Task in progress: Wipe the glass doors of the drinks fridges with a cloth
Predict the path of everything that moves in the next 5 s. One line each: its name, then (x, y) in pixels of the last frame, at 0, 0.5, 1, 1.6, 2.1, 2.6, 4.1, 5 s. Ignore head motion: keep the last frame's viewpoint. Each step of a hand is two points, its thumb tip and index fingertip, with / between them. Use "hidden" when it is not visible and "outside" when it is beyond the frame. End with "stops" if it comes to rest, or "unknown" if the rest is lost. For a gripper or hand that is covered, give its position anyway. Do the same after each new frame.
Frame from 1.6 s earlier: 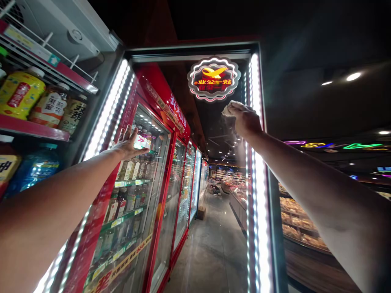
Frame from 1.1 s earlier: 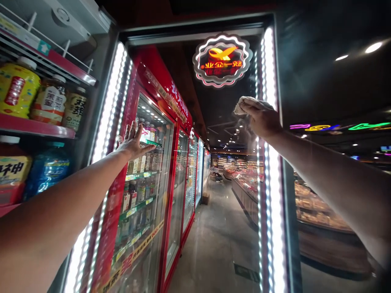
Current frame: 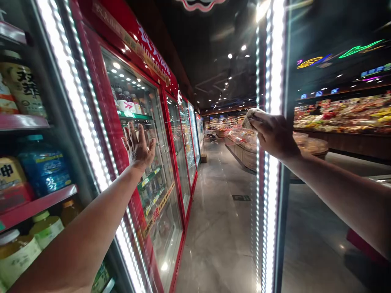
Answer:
beige cleaning cloth: (253, 118) (293, 176) (332, 221) outside hidden hidden hidden hidden
red-framed glass fridge door with lit logo: (195, 155) (194, 147) (208, 161) (205, 180) (185, 264) hidden hidden hidden
left hand: (155, 140)/(142, 123) (198, 174)/(177, 161) (289, 252)/(245, 218) outside unknown
right hand: (255, 128)/(247, 122) (292, 182)/(287, 179) unknown

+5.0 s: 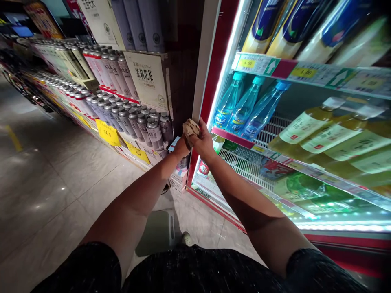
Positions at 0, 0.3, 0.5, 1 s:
beige cleaning cloth: (191, 129) (210, 128) (269, 71) hidden
right hand: (188, 133)/(196, 113) (210, 132)/(209, 116) (260, 88)/(265, 62) unknown

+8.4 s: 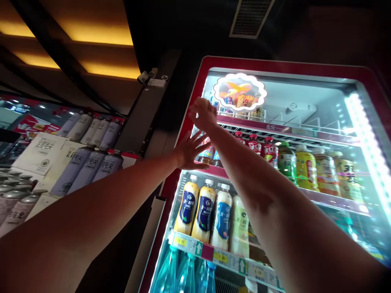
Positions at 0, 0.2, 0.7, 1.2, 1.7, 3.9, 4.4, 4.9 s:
beige cleaning cloth: (198, 108) (203, 103) (211, 107) (238, 112) (281, 117) outside (371, 145) (341, 140)
left hand: (209, 168)/(213, 142) (205, 171)/(211, 145) (203, 168)/(209, 149) (203, 167)/(210, 149) (223, 159)/(219, 143) (271, 175)/(275, 154) (273, 176)/(274, 155) (269, 174)/(269, 155)
right hand: (192, 114)/(193, 107) (197, 109)/(195, 103) (202, 115)/(199, 109) (221, 117)/(222, 108) (261, 121)/(263, 111) outside/(367, 145) unknown

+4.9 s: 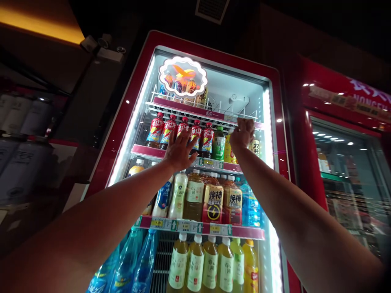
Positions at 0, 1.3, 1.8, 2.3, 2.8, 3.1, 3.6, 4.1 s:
beige cleaning cloth: (246, 125) (180, 110) (137, 107) (134, 103) (146, 111) (153, 115) (182, 120) (211, 124)
left hand: (196, 153)/(198, 137) (146, 149)/(147, 131) (133, 149)/(138, 138) (130, 150)/(135, 142) (131, 151)/(131, 146) (141, 150)/(140, 135) (151, 152)/(148, 135) (165, 156)/(159, 138)
right hand: (236, 127)/(233, 115) (169, 115)/(173, 105) (137, 113)/(133, 104) (134, 112)/(130, 103) unknown

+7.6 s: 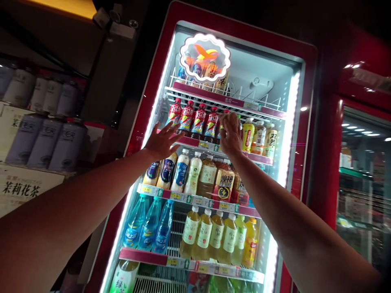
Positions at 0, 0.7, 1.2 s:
beige cleaning cloth: (230, 120) (174, 116) (162, 105)
left hand: (178, 144)/(184, 134) (157, 140)/(161, 128) (149, 142)/(152, 129)
right hand: (218, 129)/(220, 118) (172, 125)/(168, 112) (157, 116)/(155, 104)

